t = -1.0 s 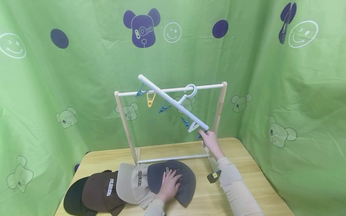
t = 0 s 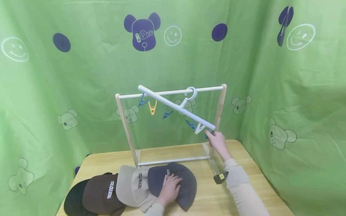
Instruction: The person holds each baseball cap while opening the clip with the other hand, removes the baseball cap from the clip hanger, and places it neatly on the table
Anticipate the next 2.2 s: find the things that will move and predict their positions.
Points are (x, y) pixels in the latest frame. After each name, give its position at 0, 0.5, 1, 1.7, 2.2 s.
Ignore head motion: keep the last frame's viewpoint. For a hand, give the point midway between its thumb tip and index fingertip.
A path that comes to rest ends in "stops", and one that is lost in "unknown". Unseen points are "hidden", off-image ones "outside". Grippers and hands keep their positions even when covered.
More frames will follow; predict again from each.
left hand: (189, 181) (187, 180) (178, 181) (169, 182) (161, 179)
right hand: (215, 134) (217, 132) (220, 128) (223, 125) (224, 123)

